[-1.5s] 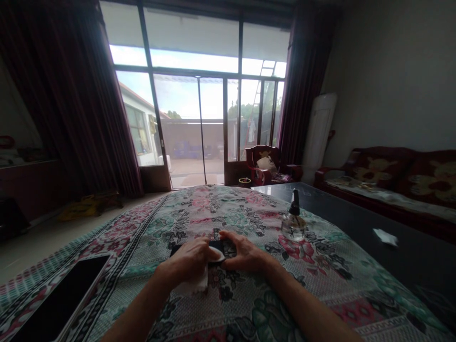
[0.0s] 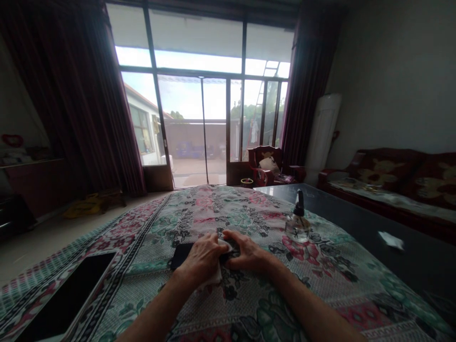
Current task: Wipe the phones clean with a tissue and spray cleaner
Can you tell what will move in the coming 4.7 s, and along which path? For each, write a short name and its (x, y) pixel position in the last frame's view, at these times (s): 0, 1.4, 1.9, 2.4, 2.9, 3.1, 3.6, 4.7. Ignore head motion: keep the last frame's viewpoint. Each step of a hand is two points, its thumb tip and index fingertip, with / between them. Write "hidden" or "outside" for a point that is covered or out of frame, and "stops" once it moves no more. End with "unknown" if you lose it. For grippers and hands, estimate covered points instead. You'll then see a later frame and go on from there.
white tissue: (221, 252) (218, 255) (215, 266) (198, 283) (189, 274) (207, 269) (208, 251) (182, 256)
left hand: (221, 255)/(227, 253) (218, 256)/(224, 258) (218, 257)/(223, 261) (203, 261)/(205, 264) (187, 250)/(192, 252) (205, 250)/(210, 249) (204, 247)/(210, 248) (178, 261)/(186, 257)

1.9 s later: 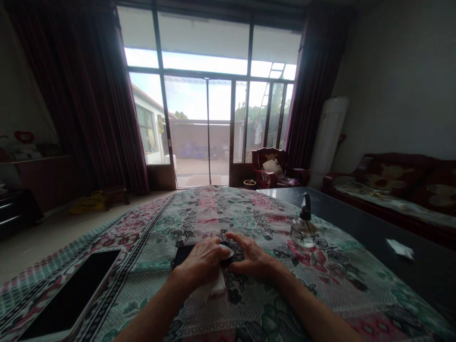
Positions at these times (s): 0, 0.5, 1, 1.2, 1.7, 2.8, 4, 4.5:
white tissue: (219, 268) (202, 284) (192, 274) (211, 270) (212, 252) (186, 256) (186, 249) (217, 251)
left hand: (222, 259)/(227, 263) (207, 262)/(209, 265) (191, 251)/(196, 253) (209, 251)/(214, 250) (208, 248)/(214, 249) (183, 261)/(190, 258) (183, 253)/(190, 250) (216, 260)/(221, 254)

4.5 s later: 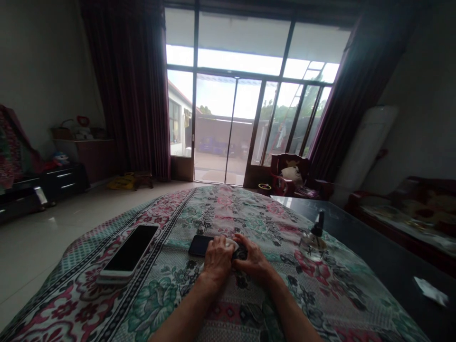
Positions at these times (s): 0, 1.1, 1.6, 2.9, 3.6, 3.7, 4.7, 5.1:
white tissue: (231, 245) (224, 239) (234, 247) (232, 248) (197, 235) (198, 236) (203, 236) (204, 236)
left hand: (230, 252)/(233, 248) (223, 243)/(226, 243) (233, 254)/(237, 253) (227, 255)/(233, 251) (195, 238)/(201, 238) (197, 239)/(203, 240) unknown

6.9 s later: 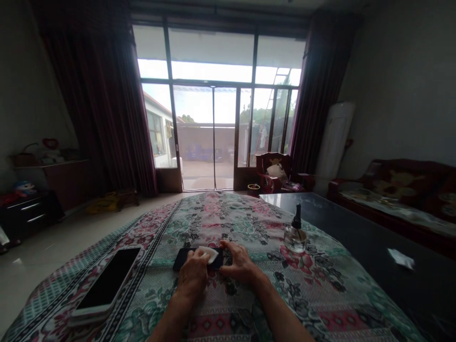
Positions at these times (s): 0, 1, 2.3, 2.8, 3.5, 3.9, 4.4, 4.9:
white tissue: (207, 255) (213, 257) (213, 257) (195, 253) (213, 253) (194, 250) (208, 254) (201, 252)
left hand: (205, 262)/(212, 260) (210, 265)/(214, 268) (209, 261)/(211, 265) (190, 254)/(196, 251) (212, 264)/(218, 258) (191, 254)/(199, 252) (208, 262)/(211, 262) (200, 256)/(206, 260)

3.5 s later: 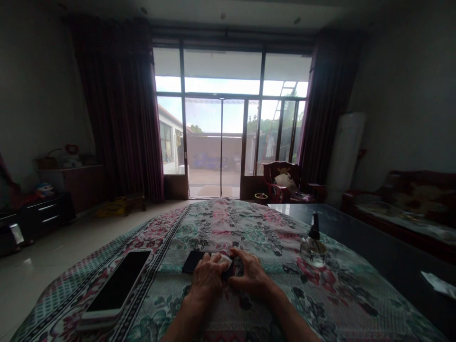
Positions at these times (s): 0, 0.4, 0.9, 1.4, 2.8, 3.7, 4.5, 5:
white tissue: (224, 261) (204, 257) (218, 262) (211, 260) (208, 258) (227, 261) (226, 254) (224, 260)
left hand: (223, 273)/(230, 268) (200, 262)/(209, 260) (219, 271)/(222, 272) (211, 265)/(216, 269) (207, 264)/(213, 266) (227, 273)/(234, 266) (222, 262)/(232, 261) (223, 271)/(231, 266)

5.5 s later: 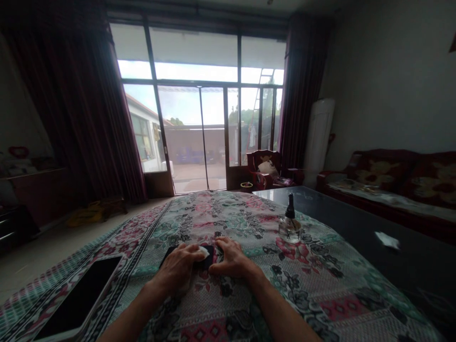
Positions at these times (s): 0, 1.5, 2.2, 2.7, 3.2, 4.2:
white tissue: (202, 254) (198, 255) (168, 249) (201, 248) (171, 247) (175, 245)
left hand: (197, 259)/(208, 262) (200, 268)/(205, 267) (172, 255)/(179, 257) (205, 265)/(210, 254) (173, 256)/(182, 254) (175, 253)/(187, 249)

